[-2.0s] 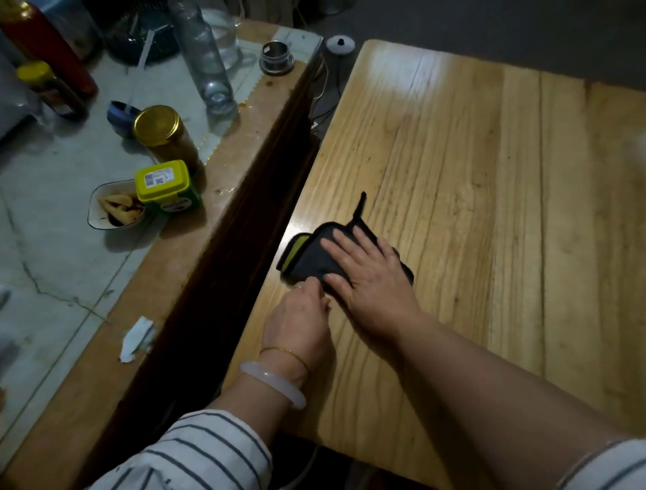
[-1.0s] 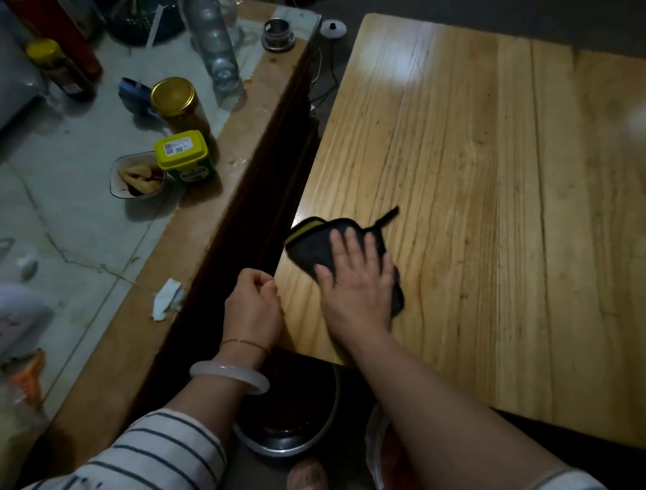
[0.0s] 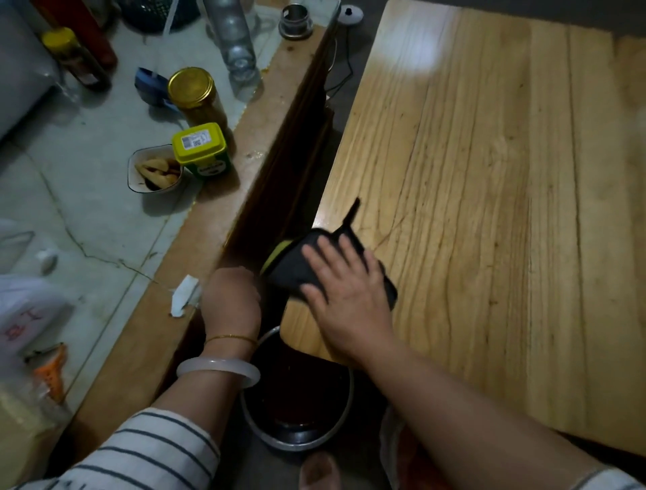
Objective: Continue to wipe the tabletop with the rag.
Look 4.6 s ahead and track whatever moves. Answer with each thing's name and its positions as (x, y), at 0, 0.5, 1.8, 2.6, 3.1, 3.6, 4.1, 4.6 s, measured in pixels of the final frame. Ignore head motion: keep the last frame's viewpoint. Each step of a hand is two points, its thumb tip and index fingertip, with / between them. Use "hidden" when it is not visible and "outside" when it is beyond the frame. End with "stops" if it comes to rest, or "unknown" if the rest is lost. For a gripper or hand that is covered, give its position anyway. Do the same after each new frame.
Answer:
dark gray and yellow-green rag: (325, 267) (366, 345) outside (531, 297) outside (571, 212) (559, 284) (554, 232)
left hand: (240, 269)/(253, 273) (282, 265)/(287, 269) (471, 270)/(469, 277) (454, 271)/(449, 282) (491, 243)/(490, 249) (484, 239)/(489, 250) (439, 223)/(438, 232) (411, 242)/(416, 255)
right hand: (303, 281)/(307, 243) (347, 382)/(334, 335) outside (510, 310)/(516, 267) outside/(645, 265) (549, 213)/(567, 183) (544, 322)/(543, 262) (562, 242)/(543, 233)

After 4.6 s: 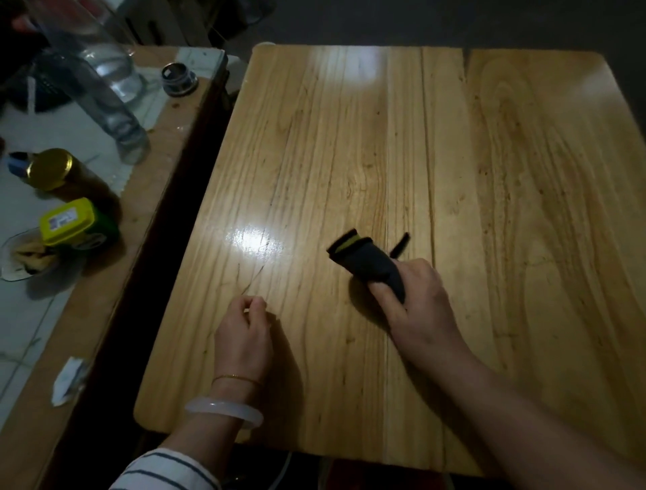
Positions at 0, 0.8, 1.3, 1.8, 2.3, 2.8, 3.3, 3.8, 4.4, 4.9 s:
dark gray and yellow-green rag: (376, 267) (358, 260) (255, 225) (254, 256) (223, 217) (191, 356) (244, 368) (404, 304) (456, 360) (491, 310)
left hand: (258, 296)/(268, 306) (214, 297)/(226, 307) (160, 290)/(178, 295) (159, 289)/(177, 296) (122, 310)/(140, 314) (99, 327)/(116, 328) (188, 326)/(206, 327) (274, 303)/(284, 314) (471, 382)/(465, 340) (550, 351)/(522, 291)
right hand: (377, 278)/(373, 267) (340, 264)/(358, 225) (222, 255)/(239, 206) (248, 287)/(239, 259) (201, 239)/(201, 211) (157, 406)/(149, 366) (234, 434)/(217, 395) (386, 330)/(388, 291) (409, 417)/(413, 355) (485, 360)/(477, 308)

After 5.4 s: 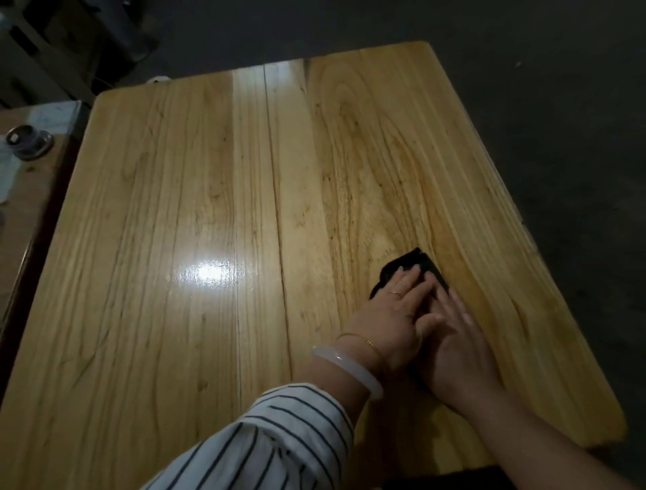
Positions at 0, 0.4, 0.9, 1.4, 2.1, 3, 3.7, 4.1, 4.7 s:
dark gray and yellow-green rag: (412, 285) (386, 223) (265, 273) (399, 330) (545, 348) (448, 395) (524, 376) (418, 386) (191, 419)
left hand: (438, 311)/(430, 270) (345, 270)/(345, 246) (263, 291)/(261, 245) (406, 358)/(403, 299) (326, 368)/(310, 372) (305, 371)/(287, 369) (291, 379)/(289, 378) (220, 397)/(225, 398) (103, 453)/(101, 452)
right hand: (397, 336)/(410, 275) (362, 235)/(373, 203) (264, 307)/(256, 259) (409, 370)/(394, 325) (520, 370)/(540, 328) (452, 439)/(439, 387) (480, 378)/(535, 360) (377, 397)/(426, 367) (150, 462)/(190, 402)

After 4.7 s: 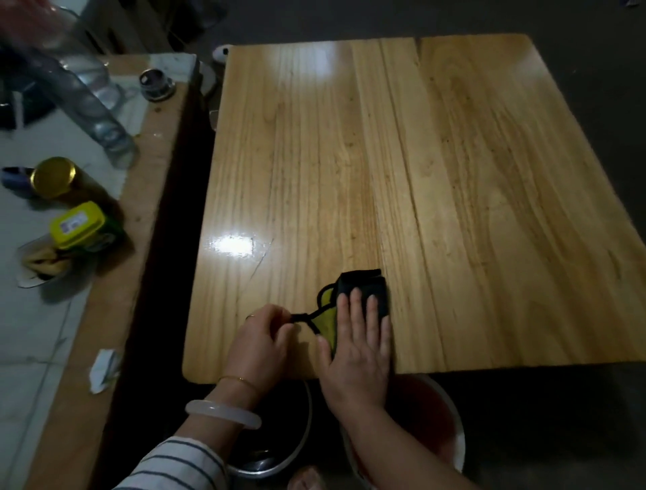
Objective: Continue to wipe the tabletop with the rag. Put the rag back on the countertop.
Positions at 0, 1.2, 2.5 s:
dark gray and yellow-green rag: (351, 308) (277, 369) (215, 338)
left hand: (292, 321)/(292, 319) (225, 337)/(224, 335) (120, 348)/(152, 311)
right hand: (322, 335)/(346, 298) (313, 373)/(262, 371) (260, 300)/(238, 304)

